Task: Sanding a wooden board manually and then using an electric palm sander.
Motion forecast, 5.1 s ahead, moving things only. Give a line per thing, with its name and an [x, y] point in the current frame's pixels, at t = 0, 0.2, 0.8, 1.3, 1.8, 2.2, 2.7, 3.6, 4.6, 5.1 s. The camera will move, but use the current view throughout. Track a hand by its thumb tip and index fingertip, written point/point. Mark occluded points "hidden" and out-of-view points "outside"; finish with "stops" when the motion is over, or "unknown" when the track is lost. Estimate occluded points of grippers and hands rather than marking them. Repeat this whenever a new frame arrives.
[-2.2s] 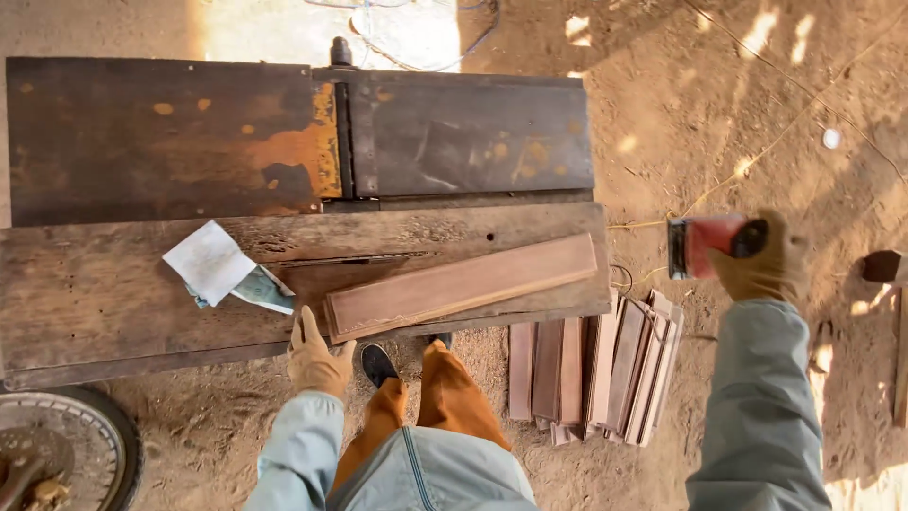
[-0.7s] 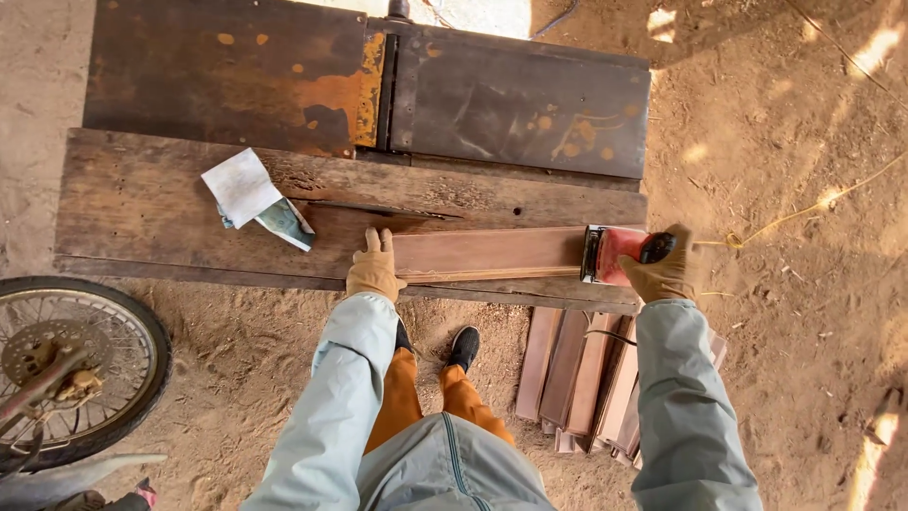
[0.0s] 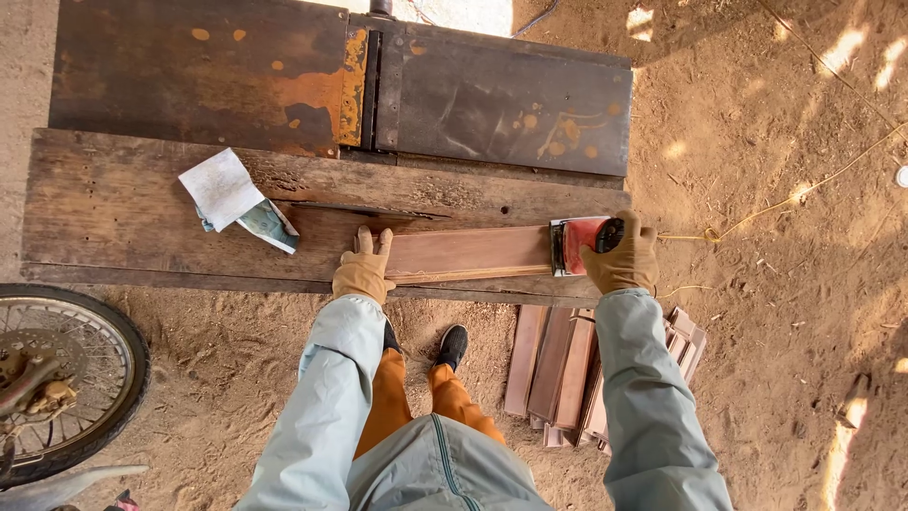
red and black electric palm sander: [586, 244] [565, 243] [462, 246] [454, 254] [596, 247] [647, 239] [593, 240] [419, 263] [394, 260] [545, 243]
left hand: [395, 289]/[386, 228] [394, 288]/[385, 228] [391, 288]/[382, 227] [391, 286]/[381, 226] [402, 291]/[393, 231] [405, 292]/[394, 232] [399, 292]/[387, 230] [385, 294]/[363, 232] [367, 287]/[348, 248] [364, 296]/[354, 236]
right hand: [583, 250]/[619, 215] [562, 249]/[593, 214] [456, 243]/[479, 214] [448, 258]/[463, 220] [598, 244]/[618, 212] [654, 238]/[677, 208] [596, 237]/[619, 202] [404, 250]/[429, 229] [381, 246]/[404, 228] [548, 247]/[572, 211]

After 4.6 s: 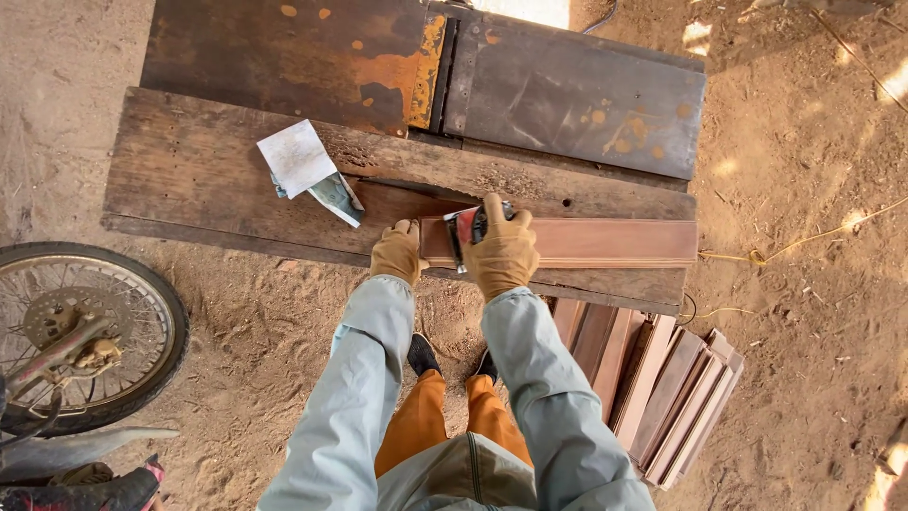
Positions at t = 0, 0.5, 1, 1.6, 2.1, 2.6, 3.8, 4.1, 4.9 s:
red and black electric palm sander: [474, 233] [619, 234] [703, 238] [641, 237] [541, 232] [474, 236] [698, 240] [677, 241] [565, 234]
left hand: [427, 266]/[413, 225] [429, 272]/[425, 212] [432, 270]/[427, 213] [431, 271]/[426, 213] [426, 272]/[421, 211] [423, 269]/[419, 211] [429, 272]/[424, 214] [431, 274]/[426, 215] [423, 276]/[418, 215]
right hand: [463, 218]/[487, 202] [622, 238]/[651, 202] [706, 244]/[737, 213] [644, 236]/[672, 202] [545, 234]/[563, 200] [463, 224]/[489, 204] [704, 239]/[733, 212] [682, 241]/[707, 210] [567, 238]/[591, 201]

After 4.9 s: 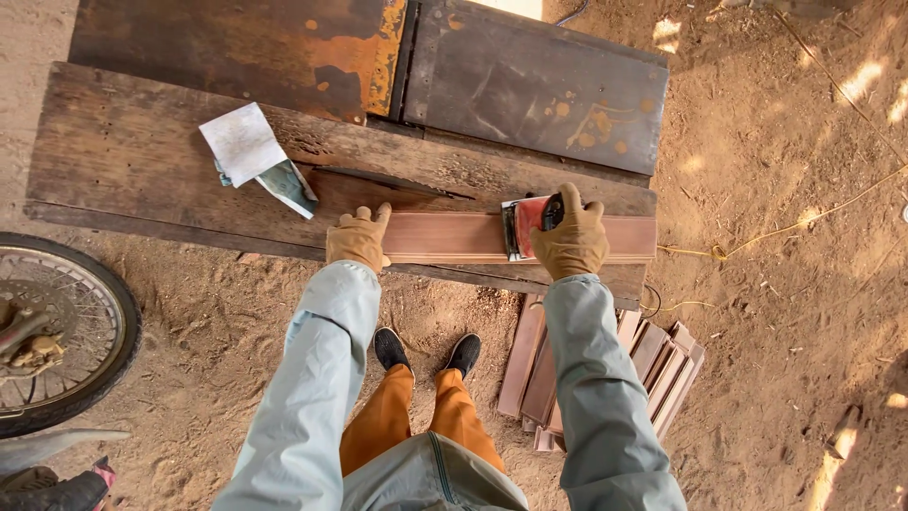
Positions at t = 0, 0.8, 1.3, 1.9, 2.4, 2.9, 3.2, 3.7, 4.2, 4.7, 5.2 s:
red and black electric palm sander: [533, 224] [438, 228] [479, 231] [617, 231] [669, 228] [620, 226] [566, 226] [459, 230] [367, 236] [382, 236] [490, 231]
reddish-brown wooden board: [516, 238] [507, 238] [528, 239] [545, 238] [551, 234] [543, 233] [529, 237] [499, 240] [471, 244] [470, 247] [514, 244]
left hand: [390, 267]/[384, 204] [385, 264]/[380, 202] [395, 266]/[389, 203] [399, 266]/[391, 205] [398, 266]/[390, 204] [397, 266]/[389, 205] [393, 269]/[385, 205] [383, 270]/[359, 209] [345, 264]/[345, 233] [362, 270]/[346, 226] [401, 277]/[380, 208]
right hand: [536, 229]/[559, 192] [425, 215]/[454, 194] [467, 218]/[493, 198] [619, 234]/[646, 198] [674, 231]/[700, 201] [623, 229]/[648, 192] [570, 230]/[593, 191] [458, 226]/[479, 193] [355, 224]/[383, 197] [373, 230]/[398, 198] [493, 227]/[512, 193]

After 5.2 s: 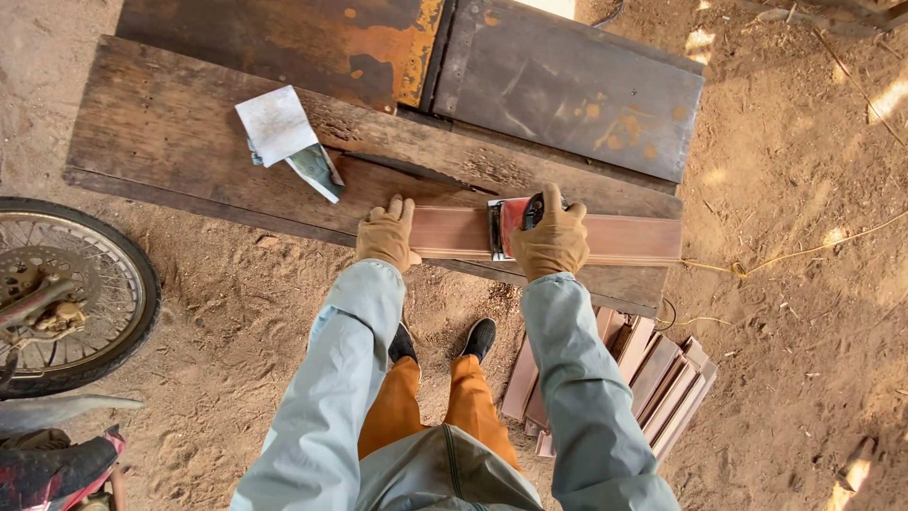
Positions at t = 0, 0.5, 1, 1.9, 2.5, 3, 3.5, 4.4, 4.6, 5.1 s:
red and black electric palm sander: [518, 224] [639, 232] [689, 234] [528, 227] [385, 222] [410, 222] [541, 226] [678, 231] [651, 231] [550, 229]
reddish-brown wooden board: [545, 237] [573, 238] [581, 236] [533, 237] [495, 234] [489, 235] [541, 238] [571, 239] [567, 241] [549, 243]
left hand: [422, 265]/[407, 195] [430, 268]/[412, 201] [432, 271]/[412, 203] [418, 269]/[399, 200] [355, 279]/[327, 231] [389, 271]/[367, 202] [410, 271]/[400, 203] [420, 279]/[406, 212] [419, 279]/[405, 212] [411, 280]/[400, 210]
right hand: [521, 221]/[543, 187] [641, 234]/[671, 201] [695, 238]/[725, 209] [532, 229]/[552, 191] [378, 212]/[400, 185] [406, 219]/[430, 181] [539, 224]/[567, 192] [683, 238]/[710, 206] [653, 238]/[680, 205] [552, 235]/[573, 194]

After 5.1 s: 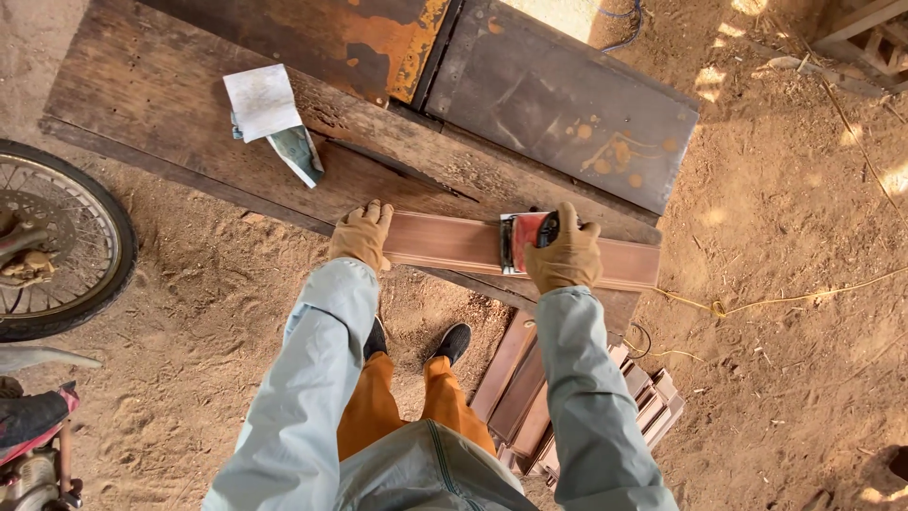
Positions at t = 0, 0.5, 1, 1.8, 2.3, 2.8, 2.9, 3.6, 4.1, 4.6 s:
red and black electric palm sander: [531, 238] [432, 221] [498, 226] [666, 258] [595, 249] [479, 233] [459, 229] [354, 215] [458, 230] [614, 251]
reddish-brown wooden board: [522, 251] [494, 245] [496, 246] [538, 251] [517, 251] [486, 243] [481, 241] [469, 240] [499, 248] [534, 254]
left hand: [388, 272]/[386, 201] [376, 259]/[377, 198] [379, 269]/[378, 199] [397, 273]/[391, 205] [388, 273]/[385, 202] [383, 268]/[372, 194] [384, 265]/[362, 188] [347, 270]/[311, 218] [399, 276]/[387, 204] [410, 283]/[403, 213]
right hand: [533, 245]/[558, 205] [424, 211]/[455, 187] [502, 227]/[525, 193] [670, 264]/[705, 236] [596, 253]/[629, 222] [481, 235]/[506, 196] [462, 228]/[485, 190] [342, 200]/[372, 181] [459, 229]/[485, 194] [616, 256]/[650, 223]

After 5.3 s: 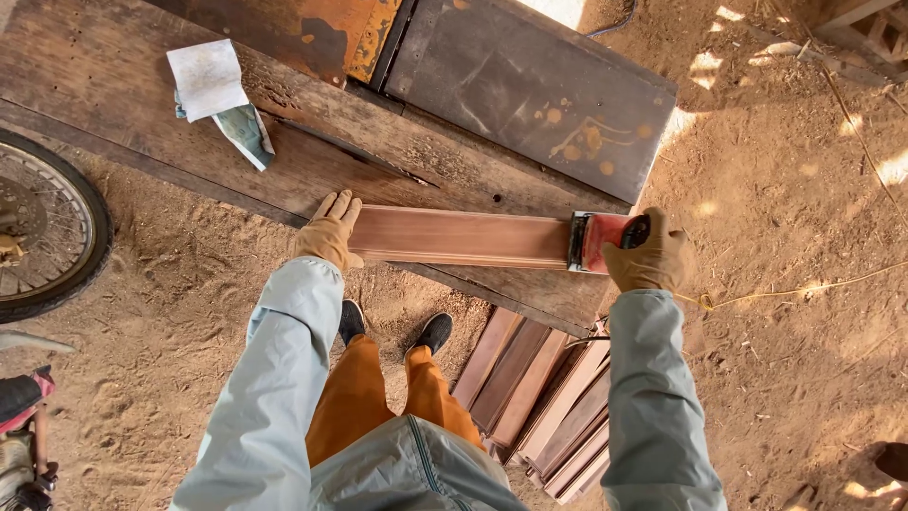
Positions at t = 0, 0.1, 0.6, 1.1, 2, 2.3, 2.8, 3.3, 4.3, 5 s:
red and black electric palm sander: [609, 240] [592, 241] [480, 244] [613, 228] [495, 73] [497, 67] [485, 63] [475, 71] [502, 94] [502, 94]
white sandpaper sheet: [207, 80] [207, 80] [207, 80] [207, 80] [207, 80] [207, 80] [213, 71] [157, 33] [138, 62] [206, 165]
left hand: [364, 271]/[356, 198] [364, 272]/[357, 198] [360, 268]/[350, 196] [354, 270]/[344, 198] [353, 265]/[342, 196] [308, 203]/[296, 159] [227, 84]/[150, 39] [149, 38]/[144, 36] [109, 72]/[118, 72] [191, 188]/[205, 183]
right hand: [610, 247]/[641, 215] [595, 243]/[625, 212] [471, 255]/[502, 214] [609, 237]/[631, 195] [491, 73]/[501, 14] [482, 55]/[497, 1] [472, 43]/outside [468, 46]/[484, 4] [506, 323]/[579, 333] [593, 344]/[590, 343]

